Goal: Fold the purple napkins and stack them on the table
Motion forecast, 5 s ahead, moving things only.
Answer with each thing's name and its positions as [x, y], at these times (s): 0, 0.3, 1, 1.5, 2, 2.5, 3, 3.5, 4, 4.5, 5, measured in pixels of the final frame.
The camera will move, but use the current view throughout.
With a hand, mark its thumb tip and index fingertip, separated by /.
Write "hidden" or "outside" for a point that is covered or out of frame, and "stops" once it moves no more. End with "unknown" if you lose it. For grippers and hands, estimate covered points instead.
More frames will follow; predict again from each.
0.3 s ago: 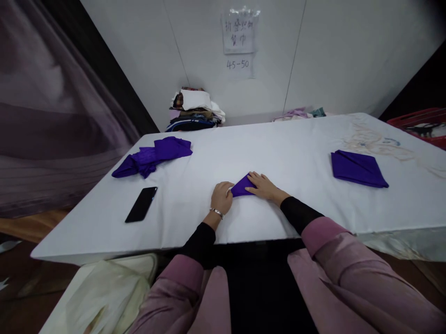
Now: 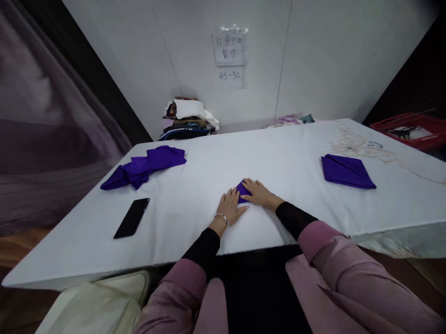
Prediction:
purple napkin folded into a triangle: [244, 192] [247, 191] [248, 197] [256, 191] [271, 178] [296, 163] [302, 158] [307, 153] stops
left hand: [247, 205]/[240, 191] [247, 206]/[239, 191] [240, 194]/[237, 188] [256, 187]/[255, 183] [269, 177]/[267, 172] [261, 191]/[259, 190] [260, 192]/[258, 193] stops
right hand: [241, 197]/[241, 182] [249, 182]/[248, 175] [248, 197]/[245, 190] [273, 184]/[265, 178] [279, 177]/[276, 175] [299, 157]/[299, 156] unknown

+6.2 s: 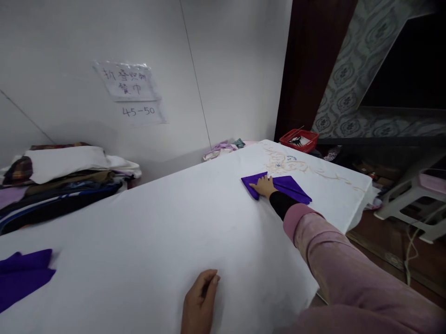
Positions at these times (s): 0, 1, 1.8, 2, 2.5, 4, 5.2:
purple cloth napkin: [24, 273] [24, 273] [24, 273] [24, 273] [6, 284] [135, 294] [145, 267]
left hand: [219, 278]/[218, 275] [194, 299]/[199, 291] outside outside outside [168, 323]/[174, 320] unknown
right hand: [250, 182]/[259, 179] [199, 291]/[193, 266] [184, 313]/[177, 292] [185, 311]/[175, 293] [181, 312]/[173, 292] [177, 308]/[168, 299] [202, 251]/[196, 257]

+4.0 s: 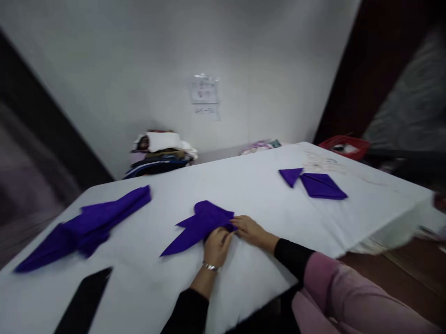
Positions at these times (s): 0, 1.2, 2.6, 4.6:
purple cloth napkin: [201, 225] [208, 212] [216, 221] [230, 236]
right hand: [234, 231]/[228, 226] [252, 203]/[247, 207] [223, 241]/[222, 218] [249, 239]/[242, 223]

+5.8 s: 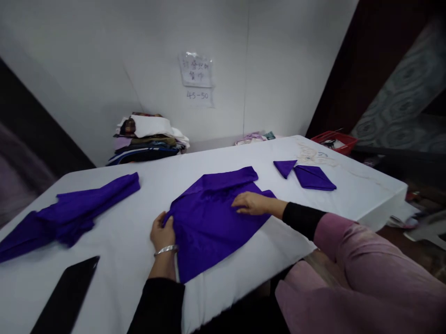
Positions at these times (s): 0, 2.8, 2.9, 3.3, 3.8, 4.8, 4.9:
purple cloth napkin: [213, 218] [216, 156] [232, 173] [231, 223] [231, 224] [223, 208] [223, 208]
right hand: [239, 210]/[231, 207] [316, 138]/[310, 134] [308, 165]/[300, 162] [301, 224]/[287, 220] [299, 226]/[291, 224] [252, 177]/[252, 178] [252, 177]/[251, 178]

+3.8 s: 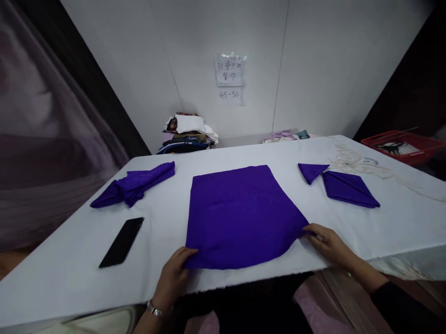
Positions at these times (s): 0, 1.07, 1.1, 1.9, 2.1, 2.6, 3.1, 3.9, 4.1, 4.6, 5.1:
purple cloth napkin: [238, 217] [236, 202] [236, 202] [233, 204] [233, 204] [230, 201] [232, 199] stops
left hand: [187, 266]/[199, 252] [196, 188]/[195, 191] [196, 187]/[195, 191] [193, 185]/[192, 188] [194, 185]/[192, 188] [201, 187]/[195, 182] unknown
right hand: [311, 237]/[301, 232] [269, 177]/[269, 178] [269, 176]/[269, 177] [267, 174]/[268, 176] [266, 174]/[268, 176] [258, 181]/[258, 174] [261, 204]/[261, 192] [270, 177]/[272, 178] [272, 176]/[273, 179] [267, 178]/[269, 172] [253, 217]/[252, 201]

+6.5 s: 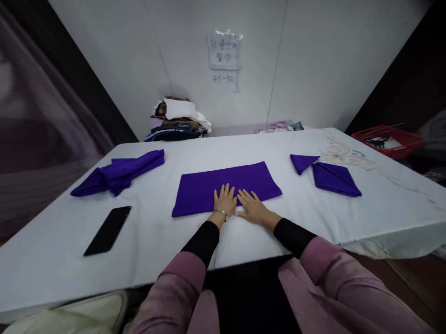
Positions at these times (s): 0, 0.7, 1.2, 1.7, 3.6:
purple cloth napkin: [224, 187] [224, 187] [224, 187] [224, 187] [248, 200]
left hand: [237, 197]/[236, 187] [168, 204]/[159, 198] [223, 198]/[218, 189] [177, 208]/[172, 202] unknown
right hand: [233, 214]/[235, 196] [269, 208]/[269, 193] [239, 214]/[238, 197] [271, 208]/[271, 193] [270, 197]/[266, 194]

